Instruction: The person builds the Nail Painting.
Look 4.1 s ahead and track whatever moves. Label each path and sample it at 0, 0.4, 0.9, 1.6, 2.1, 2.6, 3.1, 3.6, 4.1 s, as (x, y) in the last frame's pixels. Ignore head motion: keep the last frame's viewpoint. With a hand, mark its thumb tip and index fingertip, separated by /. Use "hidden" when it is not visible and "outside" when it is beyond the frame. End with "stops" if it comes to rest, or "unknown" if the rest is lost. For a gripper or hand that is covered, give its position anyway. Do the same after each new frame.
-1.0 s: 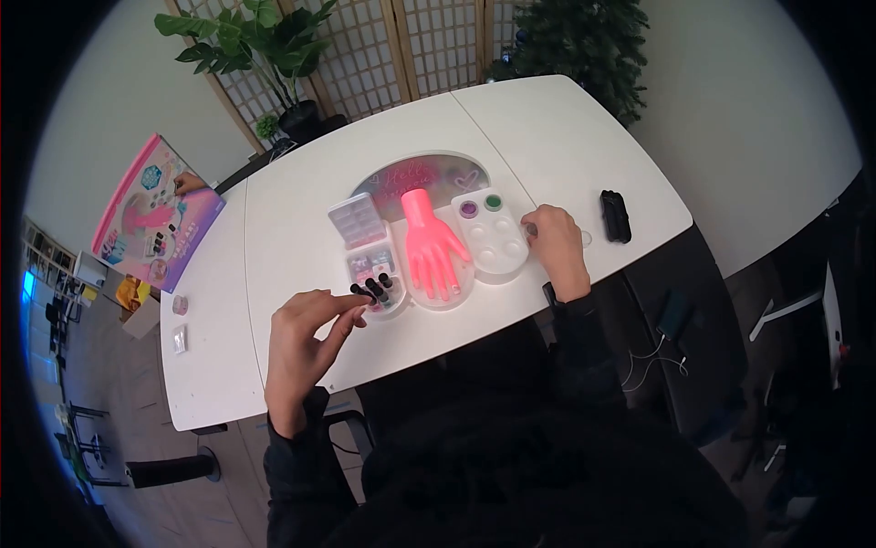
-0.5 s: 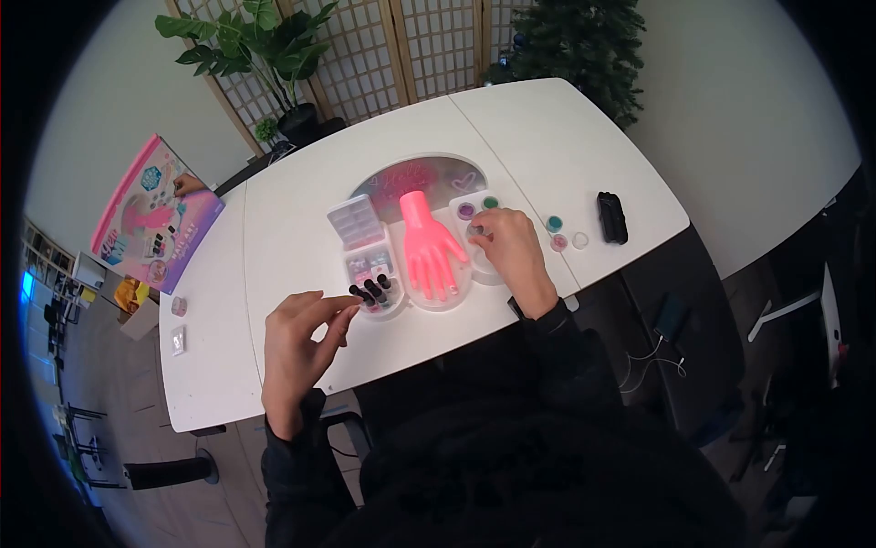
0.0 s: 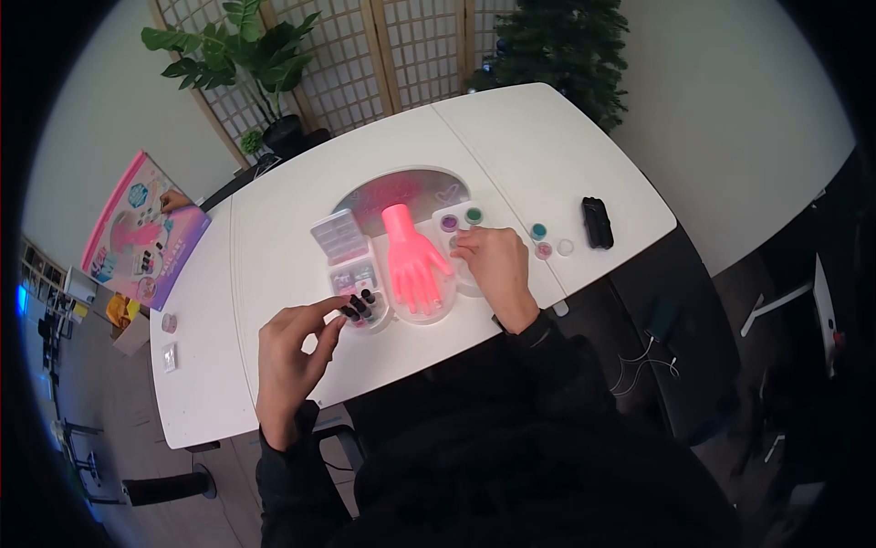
teal glitter pot: (538, 232) (537, 230) (489, 230) (483, 235) stops
pink glitter pot: (543, 251) hidden hidden (546, 247) (515, 233) (468, 266) stops
white glitter pot: (564, 247) (564, 247) (564, 247) (564, 247) (564, 247) (564, 247) (564, 247) (563, 250) (495, 259)
left hand: (342, 315)/(346, 296) (340, 317)/(346, 296) (358, 308)/(364, 293) (347, 304)/(354, 294) (353, 307)/(358, 295) (357, 311)/(363, 298) (359, 307)/(367, 296) (369, 314)/(375, 304) (373, 312)/(384, 299)
right hand: (456, 246)/(458, 236) (531, 231)/(533, 211) (487, 234)/(484, 217) (547, 249)/(538, 233) (516, 234)/(510, 217) (472, 270)/(465, 251) (470, 270)/(464, 256) (561, 249)/(562, 241) (496, 263)/(490, 242)

